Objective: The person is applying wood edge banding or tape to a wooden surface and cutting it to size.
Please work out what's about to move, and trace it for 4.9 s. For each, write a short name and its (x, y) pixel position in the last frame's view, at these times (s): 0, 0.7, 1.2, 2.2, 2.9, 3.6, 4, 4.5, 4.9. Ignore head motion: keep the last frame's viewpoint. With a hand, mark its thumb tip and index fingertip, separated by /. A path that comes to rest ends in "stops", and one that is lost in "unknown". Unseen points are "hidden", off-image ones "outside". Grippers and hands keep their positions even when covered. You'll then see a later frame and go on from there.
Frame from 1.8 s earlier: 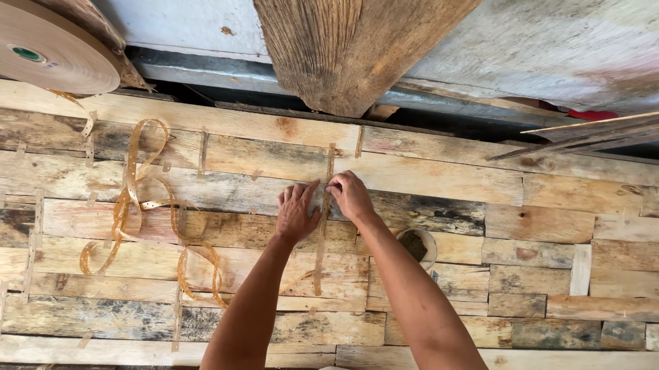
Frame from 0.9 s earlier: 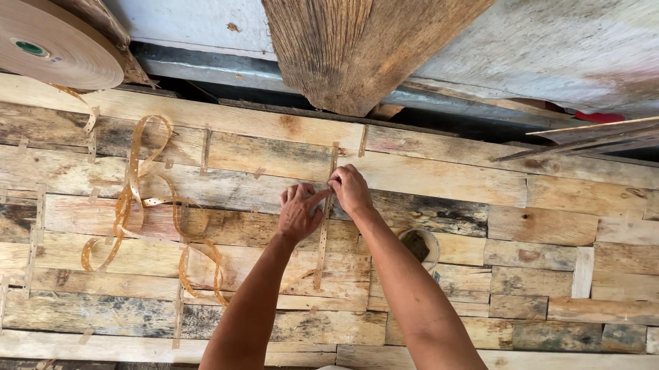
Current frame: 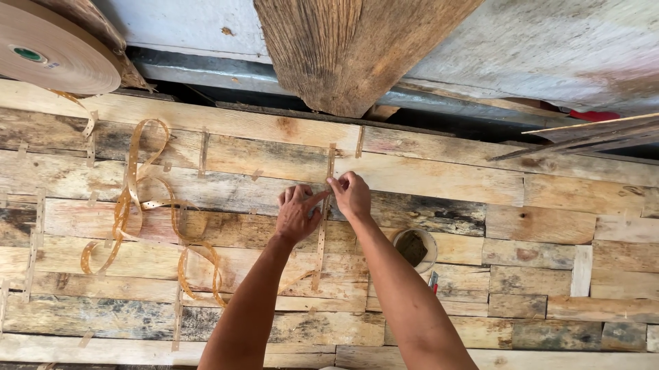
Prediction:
left hand: (314, 211)/(327, 192) (313, 215)/(318, 191) stops
right hand: (329, 180)/(337, 185) (324, 181)/(335, 187) (329, 177)/(339, 187) (320, 185)/(336, 202) (319, 188)/(335, 198) (329, 192)/(337, 202) (321, 195)/(340, 205) (319, 198)/(339, 208) (321, 202)/(340, 207)

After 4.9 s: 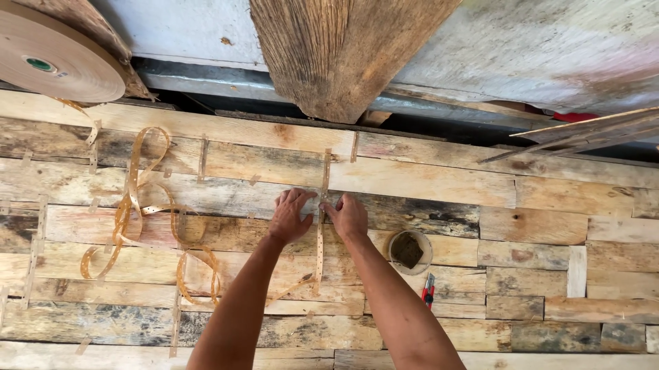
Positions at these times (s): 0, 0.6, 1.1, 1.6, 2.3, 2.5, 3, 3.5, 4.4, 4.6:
right hand: (319, 207)/(338, 211) (318, 210)/(339, 211) (318, 215)/(338, 207) (318, 218)/(339, 205) (316, 226)/(335, 199) (319, 219)/(337, 205) (317, 209)/(337, 205) (321, 197)/(345, 203) (325, 184)/(340, 203) (324, 179)/(339, 202)

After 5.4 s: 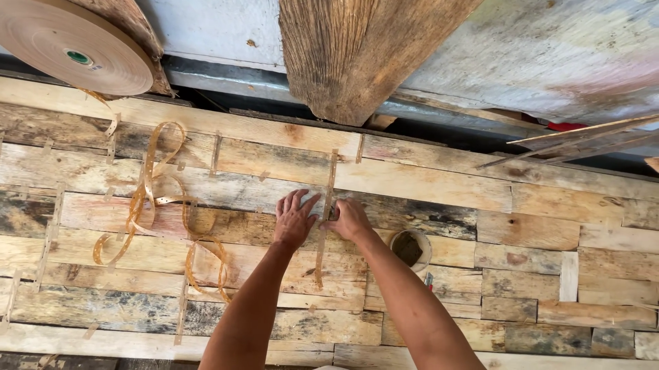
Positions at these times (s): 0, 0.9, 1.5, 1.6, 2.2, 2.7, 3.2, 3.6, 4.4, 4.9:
short strip of brown paper tape: (321, 239) (315, 237) (317, 237) (316, 239) (315, 240) (314, 242) (300, 244) (299, 247) (290, 247) (309, 254)
left hand: (318, 217)/(317, 194) (316, 260)/(302, 250) (320, 254)/(319, 263) (321, 255)/(319, 261) (342, 270)/(342, 275) (307, 253)/(307, 258) (302, 254)/(300, 259) (302, 255)/(299, 258) (289, 254)/(289, 262) (310, 267)/(310, 270)
right hand: (320, 230)/(338, 218) (315, 215)/(329, 214) (311, 224)/(328, 213) (310, 224)/(327, 213) (310, 225)/(329, 210) (312, 224)/(328, 212) (312, 213)/(328, 212) (313, 210)/(330, 213) (328, 202)/(336, 210) (356, 264)/(354, 257)

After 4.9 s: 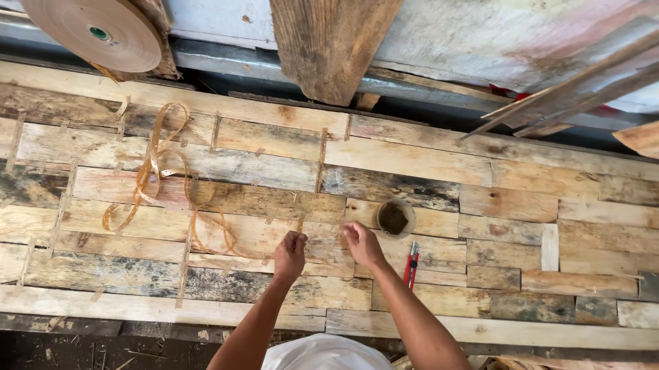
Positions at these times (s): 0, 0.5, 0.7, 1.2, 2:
short strip of brown paper tape: (301, 223) (332, 224) (333, 227) (306, 226) (306, 226)
red utility knife: (411, 267) (411, 267) (411, 267) (400, 271) (380, 258)
left hand: (302, 235)/(303, 239) (332, 235)/(334, 233) (332, 238)/(333, 235) (329, 250)/(307, 232) (344, 249)/(329, 225)
right hand: (344, 231)/(343, 227) (380, 251)/(382, 248) (393, 257)/(400, 254) (397, 281)/(412, 272) (382, 269)/(389, 255)

